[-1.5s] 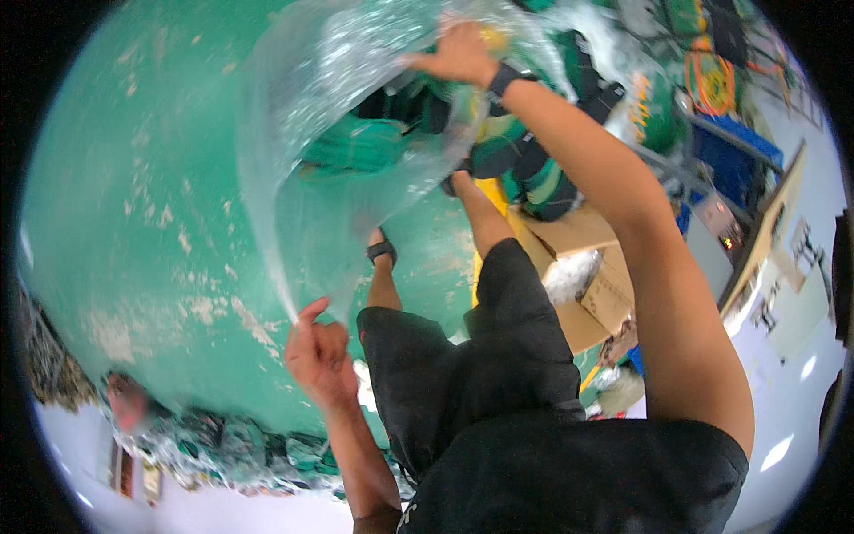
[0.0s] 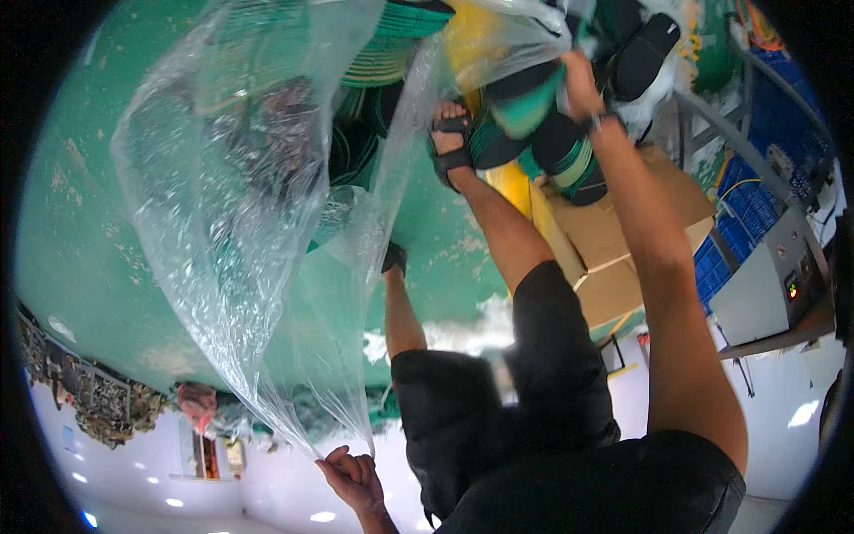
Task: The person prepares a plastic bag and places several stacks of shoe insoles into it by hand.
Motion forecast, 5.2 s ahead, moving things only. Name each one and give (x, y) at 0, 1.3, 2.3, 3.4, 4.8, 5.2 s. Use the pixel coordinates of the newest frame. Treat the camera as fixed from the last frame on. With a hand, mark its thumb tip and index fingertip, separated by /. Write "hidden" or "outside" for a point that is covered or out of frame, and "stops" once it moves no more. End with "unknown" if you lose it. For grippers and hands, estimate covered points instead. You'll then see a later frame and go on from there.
large clear plastic bag: (267, 200) (299, 159) (280, 231) (271, 156) (260, 211) (260, 226)
stack of green and black insoles: (567, 154) (563, 116) (348, 225) (315, 218) stops
stack of green and black insoles with tan edges: (504, 123) (504, 123) (504, 123) (500, 84) (498, 124) (537, 110)
left hand: (318, 467)/(344, 459) (323, 457)/(335, 468) (313, 454)/(340, 422) (335, 457)/(315, 448) (317, 455)/(349, 463) (332, 461)/(360, 456)
right hand: (555, 53)/(548, 45) (561, 117)/(592, 133) (387, 287)/(415, 232) (471, 89)/(503, 77) (451, 91)/(506, 79) (473, 85)/(504, 56)

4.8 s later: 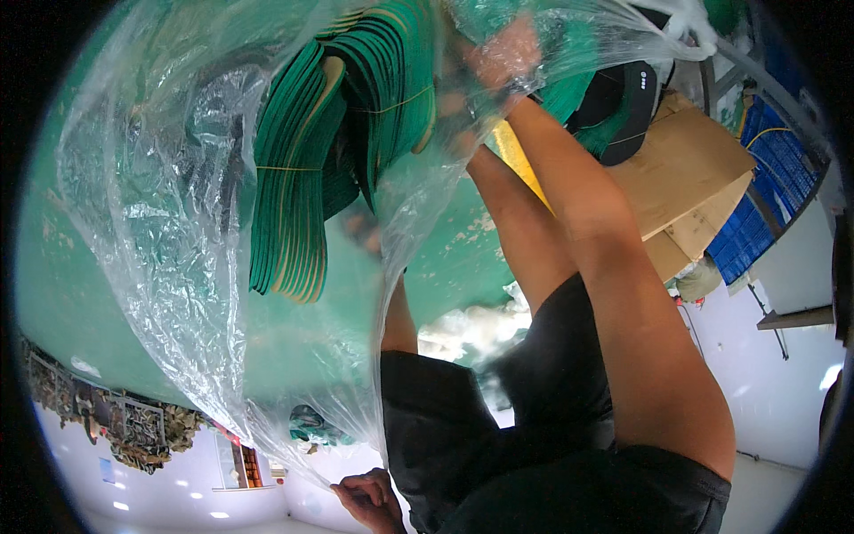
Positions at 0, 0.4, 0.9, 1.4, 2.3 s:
large clear plastic bag: (233, 200) (229, 217) (222, 351) (196, 255) (245, 127)
stack of green and black insoles with tan edges: (514, 73) (556, 58) (479, 322) (279, 368) (287, 339)
stack of green insoles with black top: (611, 109) (611, 109) (611, 109) (611, 109) (596, 90)
left hand: (327, 485)/(365, 493) (343, 495)/(376, 487) (359, 495)/(337, 456) (328, 524)/(315, 497) (329, 497)/(328, 474)
right hand: (454, 33)/(519, 19) (479, 30)/outside (453, 415)/(472, 348) (273, 457)/(211, 444) (592, 102)/(629, 123)

